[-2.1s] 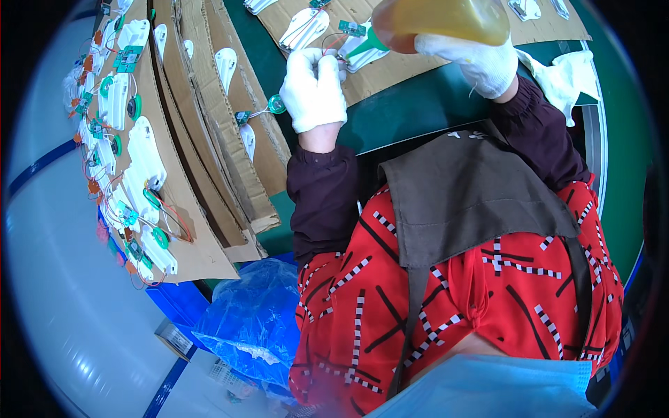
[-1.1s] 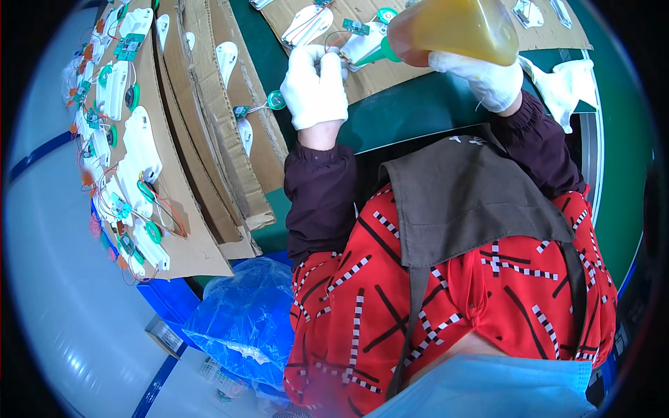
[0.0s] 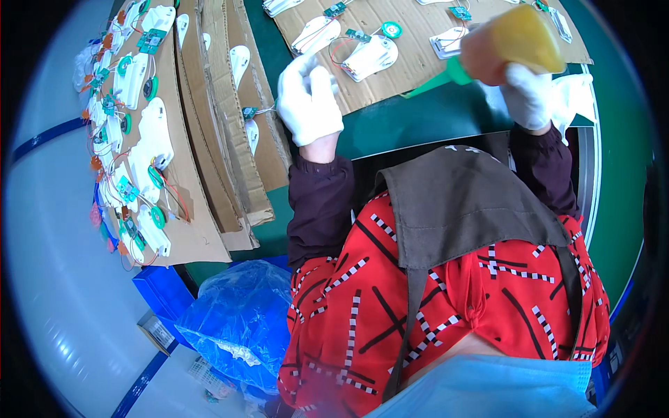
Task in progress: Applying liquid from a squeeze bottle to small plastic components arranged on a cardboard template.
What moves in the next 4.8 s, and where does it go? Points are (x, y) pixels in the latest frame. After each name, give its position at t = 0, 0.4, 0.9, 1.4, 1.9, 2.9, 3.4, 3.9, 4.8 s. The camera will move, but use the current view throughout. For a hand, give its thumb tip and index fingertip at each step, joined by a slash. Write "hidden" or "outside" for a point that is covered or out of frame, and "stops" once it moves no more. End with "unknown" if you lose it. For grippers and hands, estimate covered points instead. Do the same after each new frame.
amber squeeze bottle with green nozzle: (505, 47) (461, 30) (442, 25) (454, 37) hidden outside outside (375, 2) (366, 1)
white plastic component with wired circuit board: (316, 34) (316, 34) (316, 34) (316, 34) (316, 34) (331, 35) (334, 34) (325, 33) (329, 35)
left hand: (316, 67)/(308, 55) (294, 50)/(289, 38) (368, 86)/(334, 72) (363, 77)/(337, 70) (316, 86)/(309, 63) (296, 32)/(292, 35) stops
right hand: (516, 65)/(502, 33) (467, 48)/(468, 17) (427, 54)/(434, 4) (443, 71)/(453, 9) unknown

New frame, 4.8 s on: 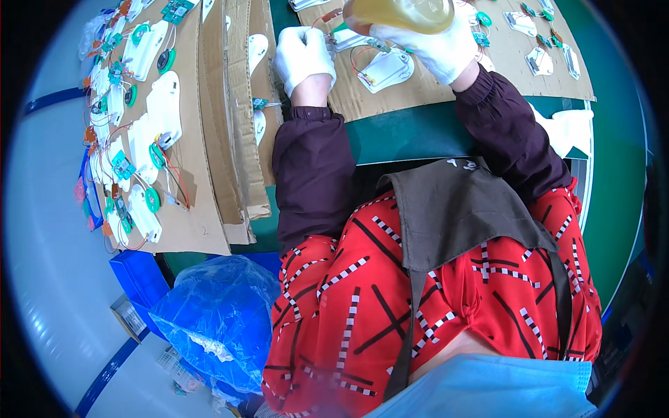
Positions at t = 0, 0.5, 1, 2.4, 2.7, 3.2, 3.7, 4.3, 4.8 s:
amber squeeze bottle with green nozzle: (395, 13) (407, 10) (366, 4) (377, 1) (375, 2) (375, 4) (371, 3) hidden hidden
white plastic component with wired circuit board: (347, 38) (352, 35) (352, 30) (362, 32) stops
right hand: (374, 40)/outside (384, 26)/outside outside outside outside outside outside outside unknown

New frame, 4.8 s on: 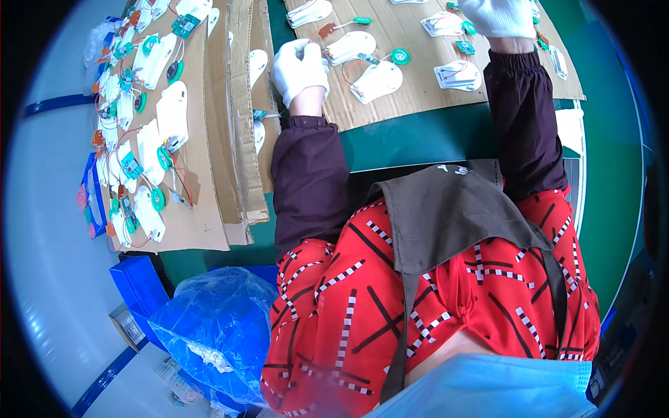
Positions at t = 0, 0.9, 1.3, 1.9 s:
amber squeeze bottle with green nozzle: hidden (556, 50) (596, 176) (565, 135)
white wiping cloth: (570, 129) (570, 129) (570, 129) (588, 113)
white plastic component with wired circuit board: (350, 47) (425, 52) stops
left hand: (313, 44)/(311, 44) (339, 2)/outside (504, 156)/(512, 144) (492, 91)/(496, 91)
right hand: outside (571, 51)/(552, 28) (598, 175)/(594, 161) (567, 141)/(566, 127)

